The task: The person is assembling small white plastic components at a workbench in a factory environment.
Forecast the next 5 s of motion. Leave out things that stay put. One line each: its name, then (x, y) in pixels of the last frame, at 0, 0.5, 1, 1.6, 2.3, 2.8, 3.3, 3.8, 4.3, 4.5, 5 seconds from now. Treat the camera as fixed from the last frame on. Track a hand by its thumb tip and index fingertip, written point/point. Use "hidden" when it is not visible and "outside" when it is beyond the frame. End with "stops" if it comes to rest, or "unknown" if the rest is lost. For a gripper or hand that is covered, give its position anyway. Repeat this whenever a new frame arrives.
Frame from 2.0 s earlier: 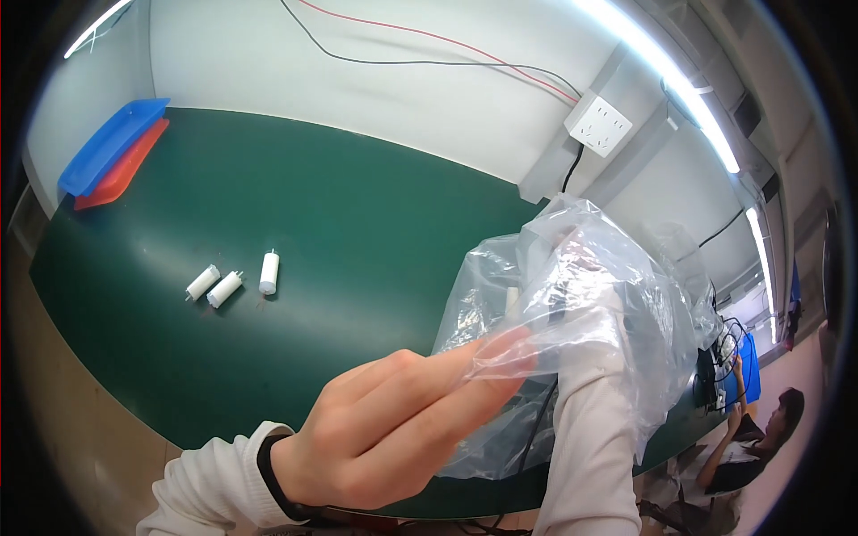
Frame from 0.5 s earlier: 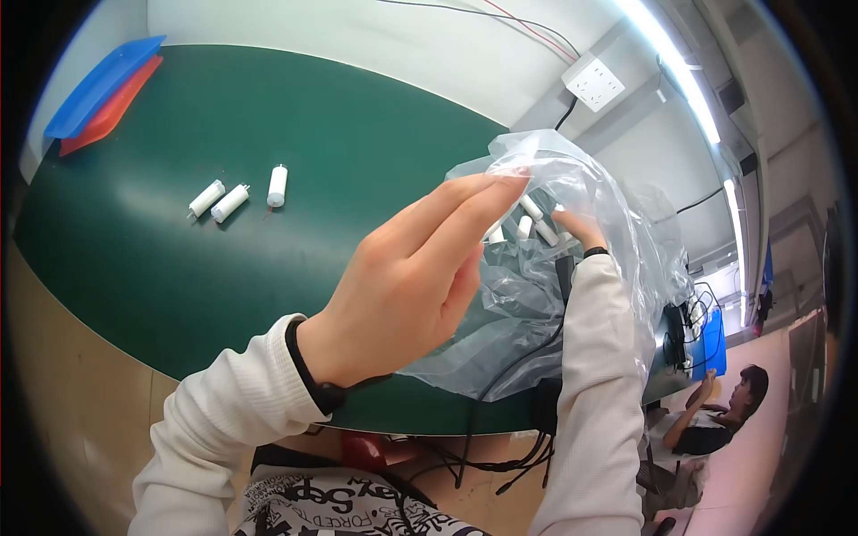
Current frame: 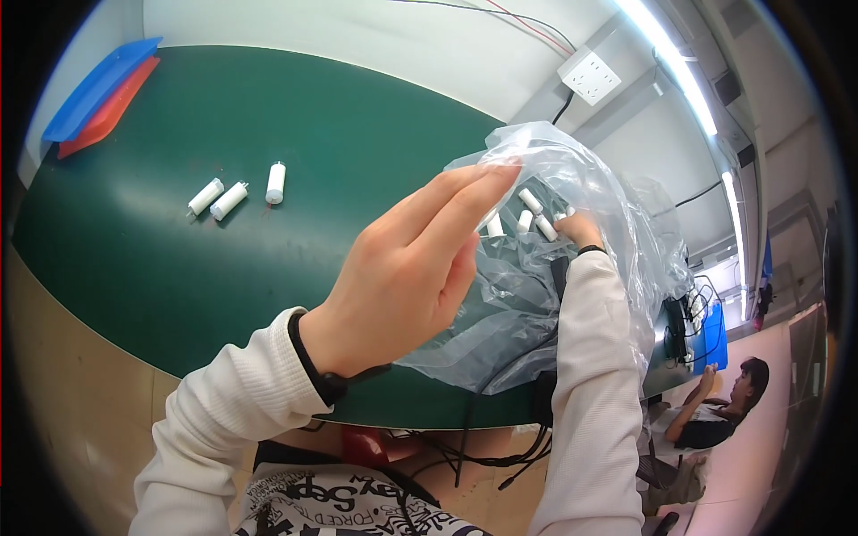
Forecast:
clear plastic bag: (543, 261) (546, 265) (541, 262) (531, 256) (500, 242) stops
white plastic cylinder with wires: hidden hidden hidden hidden (469, 263) (445, 256) (449, 283) (462, 276) (439, 266) (443, 271) (431, 249)
left hand: (462, 234)/(518, 173) (470, 236)/(527, 176) (461, 232)/(512, 170) (427, 191)/(464, 134) (429, 258)/(427, 230) (438, 280)/(447, 241) (440, 280)/(451, 251) (445, 293)/(456, 256) (440, 282)/(448, 245) (441, 278)/(453, 248) (431, 256)/(432, 227)
right hand: (556, 222)/(563, 221) (548, 230)/(555, 208) (528, 209)/(527, 200) (473, 246)/(482, 234) (469, 246)/(462, 219) (471, 234)/(455, 228) (451, 258)/(423, 283) (477, 242)/(457, 288) (465, 237)/(406, 263) (468, 239)/(414, 270) (472, 228)/(432, 238)

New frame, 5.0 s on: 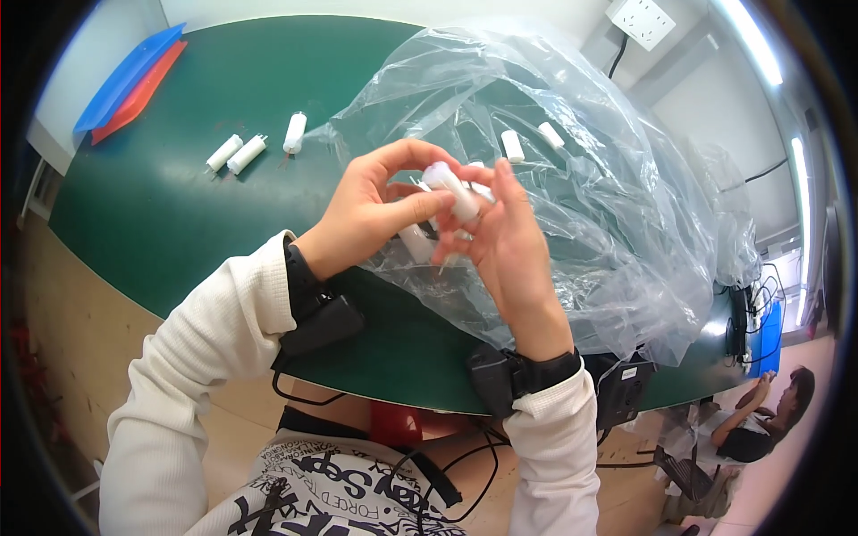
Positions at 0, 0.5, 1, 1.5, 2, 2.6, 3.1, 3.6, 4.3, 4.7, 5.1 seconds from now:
white plastic cylinder with wires: (450, 192) (450, 176) (430, 120) (333, 152) (327, 154) (318, 157) stops
white plastic cylinder with wires: (455, 247) (455, 247) (455, 247) (455, 247) (464, 220) (456, 205) (526, 216) (461, 224) (457, 190) (456, 185) (269, 68)
left hand: (447, 198)/(451, 167) (439, 188)/(440, 159) (415, 146)/(407, 113) (326, 168)/(316, 152) (412, 169)/(400, 132) (457, 231)/(454, 187) (438, 213)/(443, 196) (451, 232)/(455, 195) (438, 207)/(441, 175) (430, 198)/(440, 167) (277, 80)/(265, 61)
right hand: (499, 168)/(453, 180) (492, 182)/(480, 174) (506, 168)/(493, 166) (466, 218)/(480, 205) (492, 199)/(496, 175) (482, 189)/(447, 180) (550, 188)/(531, 206) (489, 182)/(451, 158) (498, 192)/(491, 189) (492, 191)/(483, 186) (471, 208)/(463, 192)

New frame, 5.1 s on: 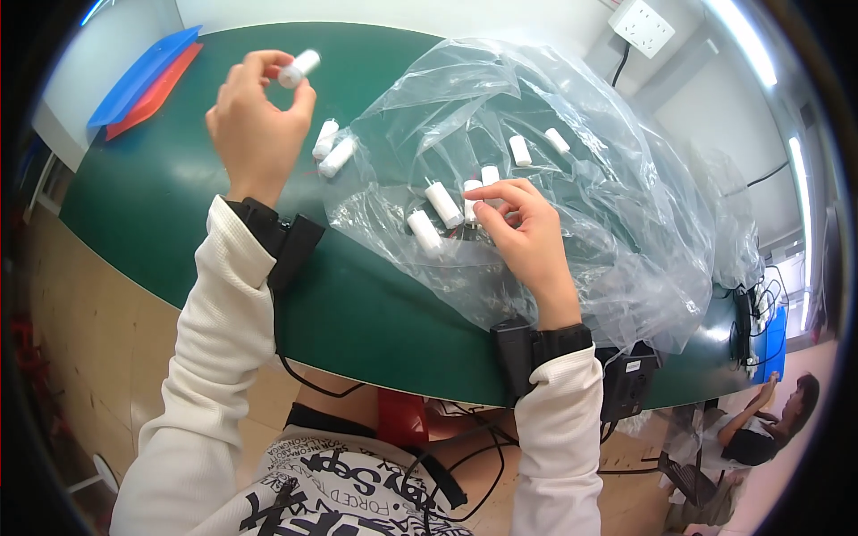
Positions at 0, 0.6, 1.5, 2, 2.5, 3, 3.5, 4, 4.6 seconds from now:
white plastic cylinder with wires: (299, 68) (353, 174) stops
white plastic cylinder with wires: (472, 198) (487, 205) (467, 188) (482, 211) (493, 223) (451, 204) (457, 185) (389, 98) (319, 139)
white plastic cylinder with wires: (491, 177) (491, 177) (491, 177) (491, 177) (491, 177) (491, 177) (491, 177) (491, 177) (488, 195)
white plastic cylinder with wires: (326, 139) (319, 143) (295, 140) stops
left hand: (300, 82)/(289, 63) (309, 152)/(291, 127) (459, 200)/(459, 163) (472, 244)/(468, 200) (478, 265)/(478, 206) (466, 232)/(468, 193) (451, 202)/(454, 172) (395, 120)/(382, 94) (318, 140)/(310, 110)
right hand: (482, 208)/(474, 193) (490, 199)/(508, 183) (495, 198)/(471, 173) (509, 194)/(466, 224) (518, 198)/(498, 249) (468, 195)/(449, 187) (502, 190)/(495, 184) (519, 180)/(509, 176) (492, 210)/(497, 193)

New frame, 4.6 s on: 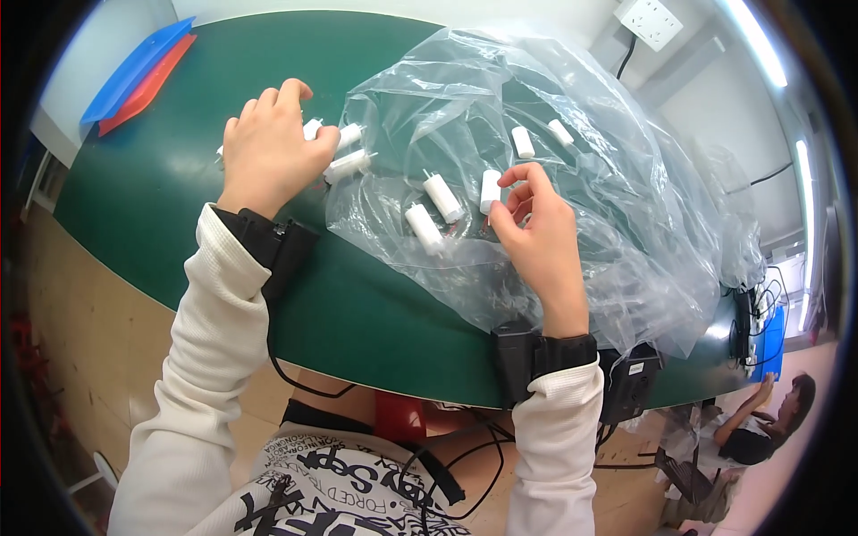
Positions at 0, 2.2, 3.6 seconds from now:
white plastic cylinder with wires: (491, 190) (504, 224) (455, 175)
left hand: (311, 131)/(302, 100) (459, 222)/(477, 190) (445, 191)/(444, 153)
right hand: (494, 205)/(499, 186) (528, 191)/(503, 226) (500, 191)/(491, 180)

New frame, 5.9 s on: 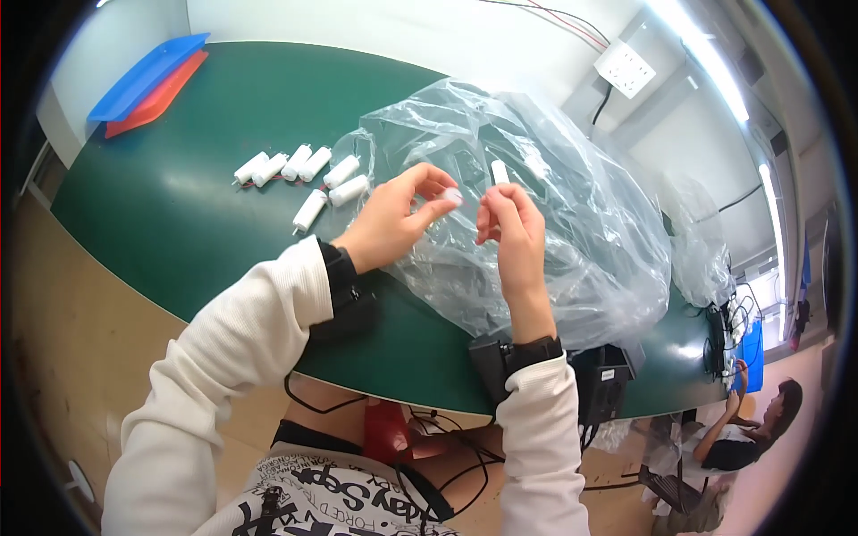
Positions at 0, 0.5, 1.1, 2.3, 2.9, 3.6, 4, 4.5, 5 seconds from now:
white plastic cylinder with wires: (452, 197) (462, 223) (499, 235) (514, 234) (496, 206) (491, 206) (498, 208) (508, 211) (505, 208)
white plastic cylinder with wires: (423, 251) (423, 251) (423, 251) (421, 231) (455, 216) (455, 223) (450, 211) (482, 205) (474, 219)
left hand: (450, 207)/(449, 196) (468, 221)/(460, 196) (455, 211)/(456, 201) (407, 239)/(425, 227) (458, 213)/(464, 191) (456, 203)/(456, 197) (454, 193)/(450, 185) (439, 176)/(443, 182) (463, 218)/(467, 190)
right hand: (491, 190)/(482, 202) (481, 215)/(434, 220) (513, 207)/(493, 247) (535, 211)/(515, 250) (508, 203)/(488, 196) (497, 202)/(481, 194) (505, 205)/(479, 194) (472, 214)/(475, 206) (484, 225)/(472, 210)

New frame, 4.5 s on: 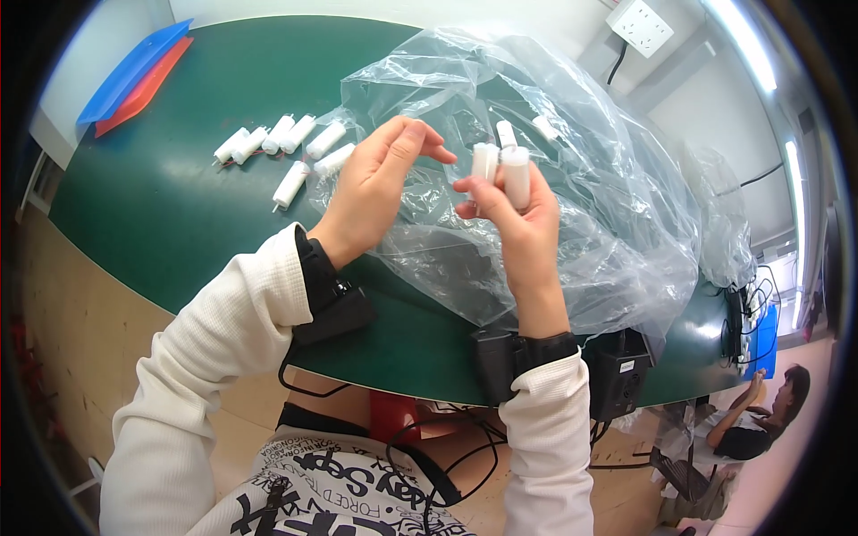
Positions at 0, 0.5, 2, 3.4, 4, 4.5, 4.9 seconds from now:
white plastic cylinder with wires: (516, 177) (512, 174) (466, 170) (459, 198) (454, 182) (456, 161) (239, 110)
white plastic cylinder with wires: (484, 170) (473, 187) (461, 191) (469, 170) (470, 161) (443, 136) (218, 93)
left hand: (432, 139)/(439, 146) (461, 186)/(466, 154) (463, 187)/(465, 156) (451, 187)/(462, 149) (461, 171)/(454, 140) (453, 148)/(436, 118) (233, 103)/(213, 96)
right hand: (474, 181)/(478, 172) (487, 193)/(474, 177) (508, 173)/(499, 159) (502, 183)/(493, 180) (505, 174)/(490, 179) (531, 188)/(510, 189) (475, 241)/(477, 244)

